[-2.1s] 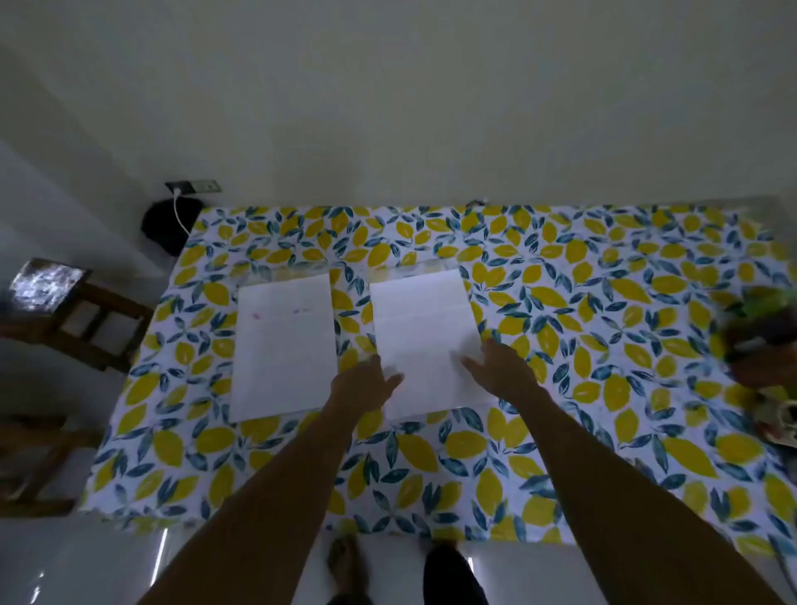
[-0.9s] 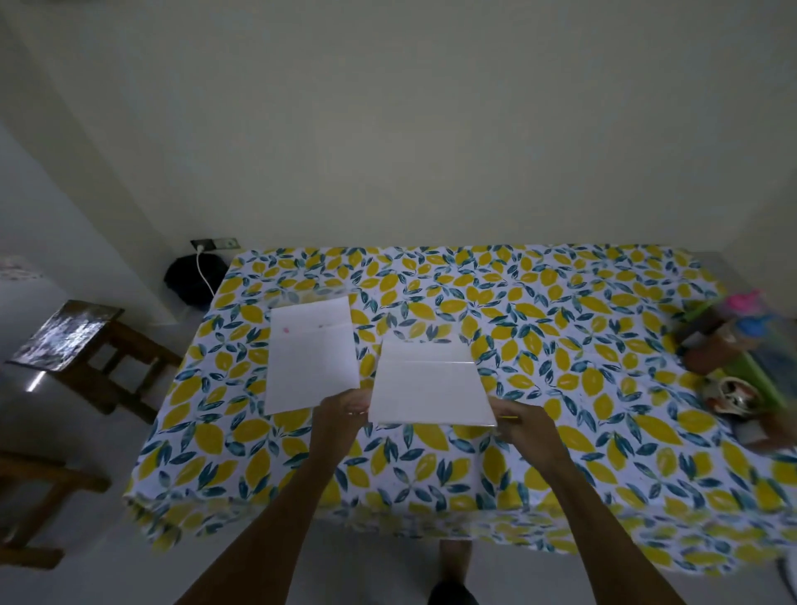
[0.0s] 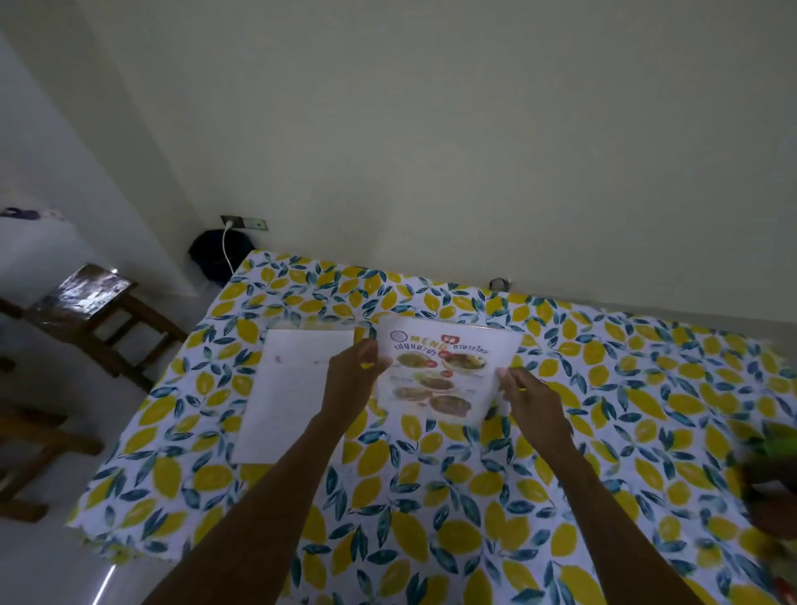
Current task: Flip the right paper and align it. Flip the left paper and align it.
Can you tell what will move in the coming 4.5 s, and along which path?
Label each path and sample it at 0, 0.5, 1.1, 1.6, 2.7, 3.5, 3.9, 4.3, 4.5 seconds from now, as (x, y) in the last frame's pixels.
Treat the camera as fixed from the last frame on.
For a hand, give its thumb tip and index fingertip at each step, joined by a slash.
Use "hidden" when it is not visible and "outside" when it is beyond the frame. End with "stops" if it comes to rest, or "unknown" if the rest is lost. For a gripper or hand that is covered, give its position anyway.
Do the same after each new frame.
Chinese food menu in clear stand: (289, 392) (289, 392) (289, 392) (289, 392) (267, 457) (283, 360) (305, 343) stops
left hand: (389, 361)/(379, 363) (395, 358)/(391, 353) (352, 399)/(332, 386) (238, 427)/(226, 415) (178, 503)/(189, 484) (224, 353)/(211, 367) (249, 357)/(247, 361) (251, 355)/(255, 352) (252, 355)/(255, 354)
right hand: (502, 373)/(498, 386) (490, 381)/(489, 393) (446, 428)/(457, 442) (339, 428)/(351, 430) (337, 506)/(331, 492) (343, 353)/(345, 364) (345, 385)/(358, 373) (338, 389)/(361, 372) (338, 391)/(362, 373)

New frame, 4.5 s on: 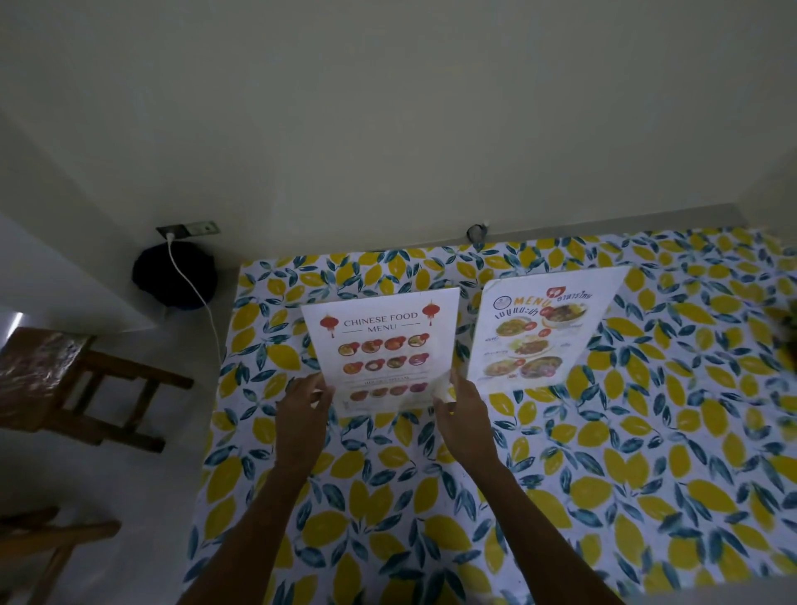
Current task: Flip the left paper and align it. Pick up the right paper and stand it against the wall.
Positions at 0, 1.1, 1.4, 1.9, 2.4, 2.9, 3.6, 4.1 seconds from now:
Thai food menu in clear stand: (539, 328) (541, 330) (540, 329) (596, 323) (791, 250) outside outside outside
left hand: (329, 387)/(329, 384) (513, 393)/(465, 366) (488, 373)/(463, 364) (524, 365)/(514, 350) (684, 291)/(681, 271) outside (765, 227)/(753, 221) (758, 231)/(740, 222)
right hand: (438, 396)/(452, 368) (588, 375)/(593, 374) (581, 356)/(583, 358) (631, 352)/(633, 358) outside outside outside outside

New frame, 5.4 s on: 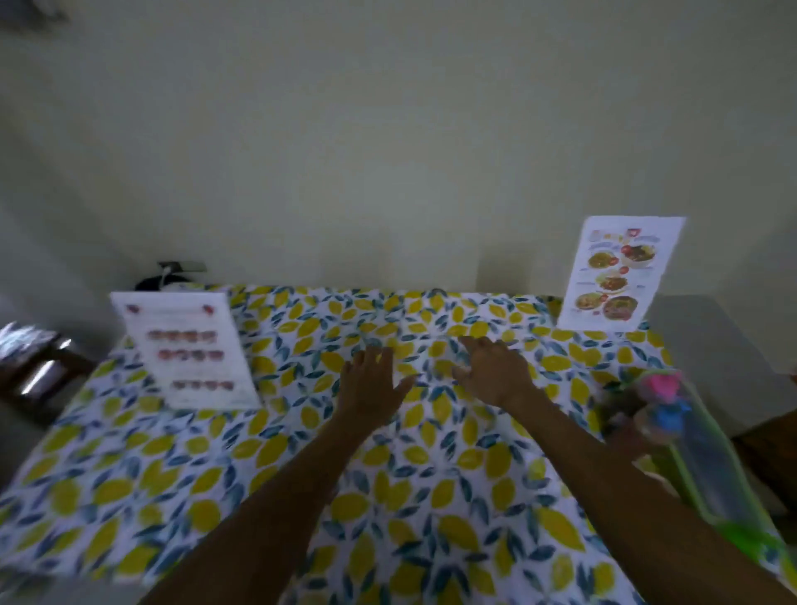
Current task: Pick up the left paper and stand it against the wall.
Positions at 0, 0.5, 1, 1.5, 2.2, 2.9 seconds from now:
Chinese food menu in clear stand: (188, 349) (188, 349) (188, 349) (178, 327) (160, 256) (166, 256)
left hand: (414, 376)/(387, 350) (195, 418)/(168, 398) (141, 385)/(109, 372) (147, 347)/(146, 343) (133, 275)/(139, 272) (141, 283)/(143, 281)
right hand: (450, 366)/(464, 337) (262, 407)/(285, 369) (216, 384)/(246, 364) (226, 354)/(230, 355) (205, 286)/(211, 286) (199, 284)/(215, 285)

